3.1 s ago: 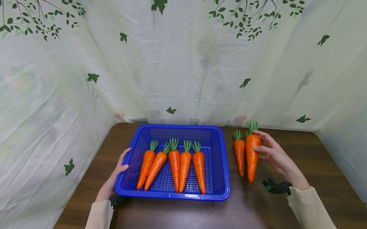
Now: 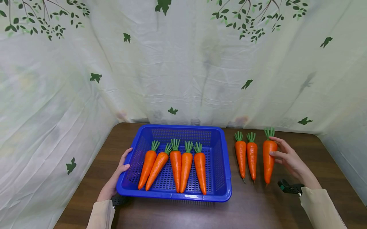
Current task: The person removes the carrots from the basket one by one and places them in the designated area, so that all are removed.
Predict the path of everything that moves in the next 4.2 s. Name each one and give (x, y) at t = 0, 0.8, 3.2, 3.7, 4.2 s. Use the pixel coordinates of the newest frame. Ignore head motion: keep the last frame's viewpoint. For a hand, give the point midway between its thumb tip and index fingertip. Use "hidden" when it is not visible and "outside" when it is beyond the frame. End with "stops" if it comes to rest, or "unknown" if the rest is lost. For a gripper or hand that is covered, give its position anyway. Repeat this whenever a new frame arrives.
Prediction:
right hand: (263, 144) (261, 144) (256, 147) (256, 146) (259, 145)

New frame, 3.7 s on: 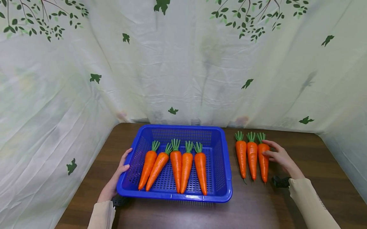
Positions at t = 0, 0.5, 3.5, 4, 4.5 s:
right hand: (257, 146) (259, 145) (229, 134) (221, 135) (212, 137)

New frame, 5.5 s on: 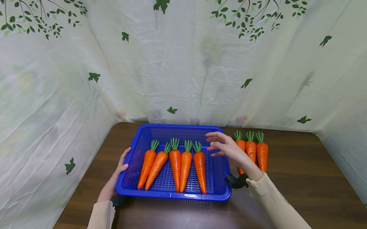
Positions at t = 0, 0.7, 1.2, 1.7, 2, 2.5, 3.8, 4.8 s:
right hand: (203, 139) (196, 145) (194, 147) (194, 146) (194, 147) (194, 149) (190, 152) (189, 157)

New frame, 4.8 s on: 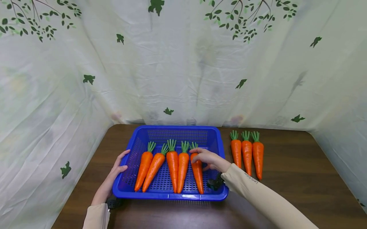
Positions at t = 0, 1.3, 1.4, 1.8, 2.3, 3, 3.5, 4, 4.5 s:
orange carrot with green top: (197, 169) (196, 166) (196, 165) (193, 161) (195, 158) (198, 159) (202, 159) (207, 159) (211, 159)
right hand: (186, 157) (187, 154) (187, 153) (186, 148) (188, 144) (191, 144) (195, 143) (200, 143) (204, 142)

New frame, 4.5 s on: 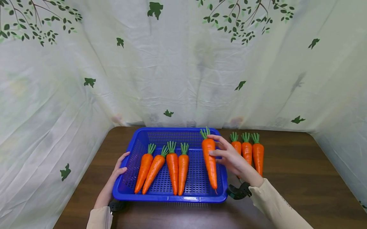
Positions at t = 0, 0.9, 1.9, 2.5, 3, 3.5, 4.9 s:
orange carrot with green top: (210, 161) (219, 161) (230, 164) (243, 165) (251, 165) (257, 166) (272, 168)
right hand: (204, 144) (212, 145) (223, 146) (236, 147) (246, 147) (252, 149) (270, 151)

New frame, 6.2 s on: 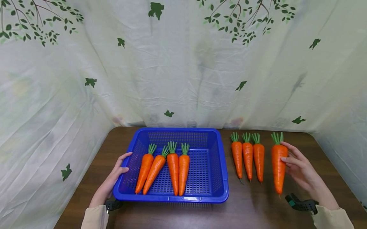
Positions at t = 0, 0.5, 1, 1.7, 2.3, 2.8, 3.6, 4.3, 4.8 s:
orange carrot with green top: (279, 166) (279, 164) (279, 164) (278, 164) (276, 162) (274, 162) (272, 163) stops
right hand: (277, 150) (277, 149) (276, 149) (275, 149) (273, 147) (269, 147) (264, 148) stops

